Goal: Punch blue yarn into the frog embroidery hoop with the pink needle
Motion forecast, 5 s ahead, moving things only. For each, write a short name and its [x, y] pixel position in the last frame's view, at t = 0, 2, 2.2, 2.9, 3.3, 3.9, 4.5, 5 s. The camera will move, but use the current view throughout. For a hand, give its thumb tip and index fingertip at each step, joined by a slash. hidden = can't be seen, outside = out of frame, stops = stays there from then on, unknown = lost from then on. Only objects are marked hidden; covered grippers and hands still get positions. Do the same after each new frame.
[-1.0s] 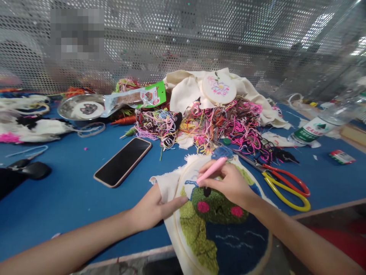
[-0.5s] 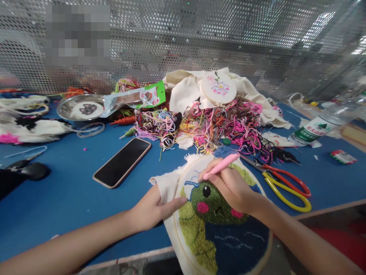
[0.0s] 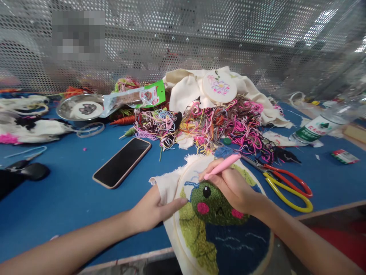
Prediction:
pink punch needle: [221, 167] [215, 179] [215, 179] [201, 160] [213, 159] [218, 155] [207, 168] [222, 158]
frog embroidery hoop: [222, 218] [219, 211] stops
left hand: [188, 199]/[194, 180] [184, 186]/[178, 194] [184, 185]/[178, 194] [183, 187]/[177, 193] [185, 185]/[179, 191] [184, 186]/[179, 192] [184, 188]/[188, 178] [185, 188]/[184, 193]

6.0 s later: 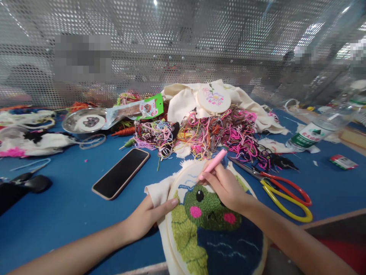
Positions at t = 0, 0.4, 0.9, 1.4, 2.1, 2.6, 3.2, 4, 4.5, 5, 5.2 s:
pink punch needle: [213, 164] [213, 165] [200, 189] [208, 170] [205, 165] [201, 169] [199, 174] stops
blue yarn bundle: [217, 162] [217, 162] [217, 162] [217, 162] [198, 187] [180, 151] [181, 136] [200, 115] [236, 81] [301, 90] [306, 89]
left hand: [180, 198]/[184, 183] [180, 198]/[185, 183] [179, 199]/[186, 183] [178, 199]/[186, 189] [192, 197]/[185, 167] [178, 142]/[175, 148] [184, 124]/[181, 128] [209, 144]/[211, 148] [208, 149]/[210, 153] [205, 149]/[206, 154] [206, 150]/[207, 154]
right hand: [205, 172]/[202, 175] [205, 172]/[202, 175] [192, 189]/[192, 191] [206, 184]/[199, 186] [200, 185]/[194, 180] [193, 185]/[197, 184] [197, 152]/[206, 149] [204, 130]/[208, 128] [230, 93]/[238, 95] [294, 90]/[300, 94] [294, 89]/[302, 95]

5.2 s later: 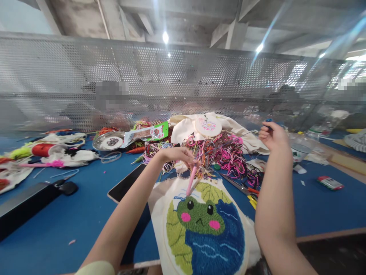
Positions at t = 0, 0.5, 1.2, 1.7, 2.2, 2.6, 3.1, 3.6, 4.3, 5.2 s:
blue yarn bundle: [269, 121] [209, 122] [219, 121] [234, 118] [226, 121] [198, 134] [202, 131] [201, 133] [195, 134] [201, 130]
left hand: [197, 164]/[199, 168] [200, 153]/[206, 143] [196, 144]/[196, 152] [193, 147]/[192, 153] [190, 156]/[195, 152] [201, 141]/[198, 148] [195, 138]/[193, 145] [197, 142]/[195, 149] [193, 135]/[194, 141] [187, 140]/[189, 147]
right hand: [260, 122]/[267, 126] [198, 131]/[204, 134] [211, 126]/[222, 129] [232, 115]/[240, 120] [227, 118]/[235, 121] [198, 128]/[204, 131] [207, 121]/[209, 128] [205, 122]/[207, 124] [197, 134]/[197, 134] [210, 122]/[214, 124]

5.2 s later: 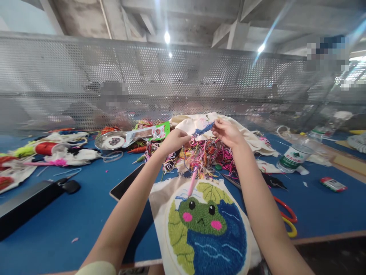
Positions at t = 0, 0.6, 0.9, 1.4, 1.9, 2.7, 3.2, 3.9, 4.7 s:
blue yarn bundle: [203, 130] [200, 140] [201, 136] [204, 135] [207, 135] [195, 135] [188, 131] [201, 136] [207, 135]
left hand: [189, 140]/[190, 147] [187, 131]/[187, 137] [194, 134]/[191, 145] [199, 138]/[190, 146] [203, 149]/[194, 150] [204, 144]/[197, 146] [197, 136]/[192, 139] [194, 139]/[195, 144] [194, 142]/[197, 140]
right hand: [212, 122]/[216, 124] [206, 140]/[204, 139] [205, 135]/[203, 135] [206, 130]/[211, 133] [207, 126]/[214, 130] [202, 130]/[200, 127] [192, 137]/[194, 140] [209, 132]/[210, 134] [208, 130]/[207, 129]

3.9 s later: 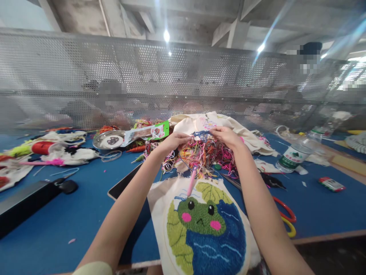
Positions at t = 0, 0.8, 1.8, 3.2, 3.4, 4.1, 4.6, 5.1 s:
blue yarn bundle: [201, 135] [207, 135] [202, 134] [219, 137] [219, 133] [209, 141] [205, 168] [206, 168]
left hand: [193, 139]/[194, 143] [194, 142]/[196, 140] [197, 137]/[196, 144] [195, 153]/[195, 156] [195, 154]/[196, 157] [205, 151]/[209, 155] [205, 159]/[200, 163] [203, 153]/[197, 158]
right hand: [208, 132]/[210, 134] [207, 129]/[207, 128] [211, 127]/[208, 126] [252, 117]/[258, 117] [240, 113]/[246, 114] [228, 117]/[231, 115] [257, 189]/[269, 193] [280, 206]/[277, 203]

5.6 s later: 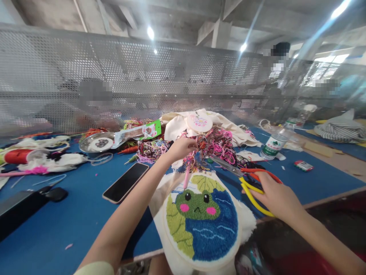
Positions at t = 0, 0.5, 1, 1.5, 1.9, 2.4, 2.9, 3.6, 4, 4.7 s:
pink punch needle: [187, 176] [187, 176] [187, 176] [187, 176] [187, 176] [187, 176] [187, 174] [188, 184] [190, 179] [194, 174]
frog embroidery hoop: [200, 218] [200, 218] [200, 218] [200, 218] [200, 218] [200, 218] [202, 220] [204, 223] stops
red and yellow scissors: [247, 179] [233, 175] [234, 173] [248, 182] [247, 184] [250, 187] stops
left hand: [194, 148]/[197, 150] [198, 149]/[199, 151] [199, 151]/[201, 153] [189, 142]/[189, 145] [169, 119]/[169, 122] [172, 153]/[171, 149] [179, 183]/[171, 190] [183, 203]/[177, 188] stops
right hand: [246, 188]/[254, 178] [235, 183]/[241, 173] [237, 180]/[244, 175] [248, 185]/[254, 183] [237, 181]/[242, 180] [184, 164]/[192, 175] [184, 173]/[187, 175] [184, 188]/[185, 193] [185, 187]/[185, 191] [188, 182]/[188, 184]

